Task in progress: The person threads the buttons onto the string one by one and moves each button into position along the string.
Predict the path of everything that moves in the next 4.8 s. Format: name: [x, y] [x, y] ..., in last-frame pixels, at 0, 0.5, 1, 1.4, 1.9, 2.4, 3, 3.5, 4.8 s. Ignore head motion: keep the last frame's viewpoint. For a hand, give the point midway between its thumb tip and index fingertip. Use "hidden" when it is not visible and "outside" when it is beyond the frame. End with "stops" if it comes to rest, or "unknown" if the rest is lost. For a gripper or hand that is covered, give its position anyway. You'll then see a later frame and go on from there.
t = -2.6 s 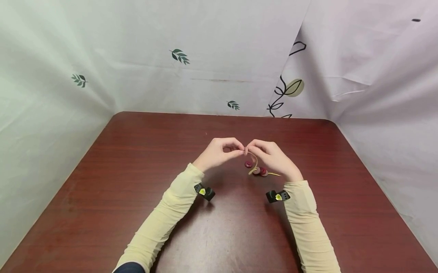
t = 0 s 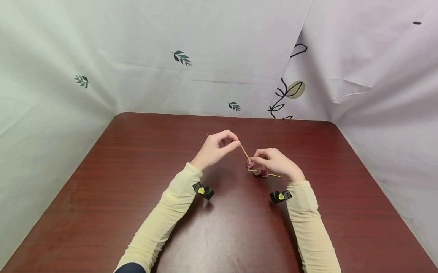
pale pink button: [250, 162] [252, 165] [254, 167] [255, 168] [255, 169] [252, 173] stops
left hand: [236, 144] [236, 144] [236, 143] [236, 143] [236, 143] [236, 143] [238, 145] [239, 147] [249, 171]
right hand: [250, 164] [253, 167] [255, 169] [256, 170] [259, 170] [256, 162] [240, 147] [245, 149] [253, 150]

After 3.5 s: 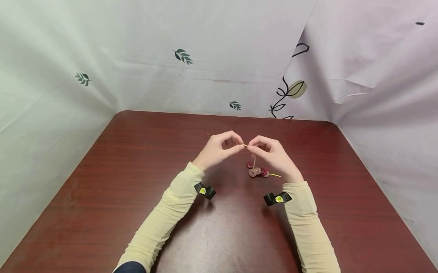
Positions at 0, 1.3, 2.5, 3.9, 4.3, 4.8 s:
yellow string with threaded buttons: [254, 166] [259, 164] [262, 166] [264, 168] stops
dark red button: [250, 165] [251, 166] [243, 170] hidden hidden [224, 183]
left hand: [241, 146] [249, 170] [241, 175] [243, 174] [225, 180] [217, 187]
right hand: [246, 149] [254, 150] [252, 155] stops

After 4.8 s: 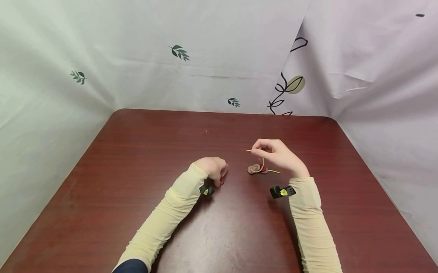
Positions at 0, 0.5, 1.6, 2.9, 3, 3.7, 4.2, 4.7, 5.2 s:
dark red button: [222, 180] hidden [236, 159] [241, 154] [241, 154] [242, 155] stops
left hand: [215, 184] [220, 186] [233, 162] [238, 156] [238, 156] [239, 157] stops

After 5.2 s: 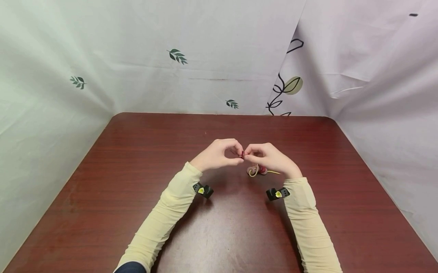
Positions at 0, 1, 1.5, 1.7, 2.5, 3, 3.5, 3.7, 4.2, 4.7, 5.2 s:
yellow string with threaded buttons: [257, 171] [256, 172] [256, 171] [256, 170] [249, 170] [243, 161] [244, 162] [244, 162] [244, 163] [241, 165] [238, 165]
dark red button: [243, 155] [244, 155] [244, 157] [243, 156] [245, 160] [247, 166] [249, 168] stops
left hand: [239, 160] [240, 157] [240, 156] [238, 155] [231, 148] [225, 143] [224, 141] [222, 140] [221, 140] [217, 142] [211, 144]
right hand: [242, 160] [242, 159] [243, 158] [244, 158] [244, 162] [246, 167] [249, 171] [250, 172] [252, 172] [270, 172] [271, 170]

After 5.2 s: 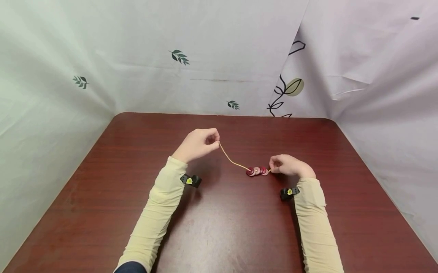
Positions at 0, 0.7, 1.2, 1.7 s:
dark red button: [250, 171] [249, 168] [248, 173] [237, 170]
left hand: [213, 144] [207, 151] [210, 151] [205, 151]
right hand: [272, 171] [261, 145] [259, 142] [272, 153]

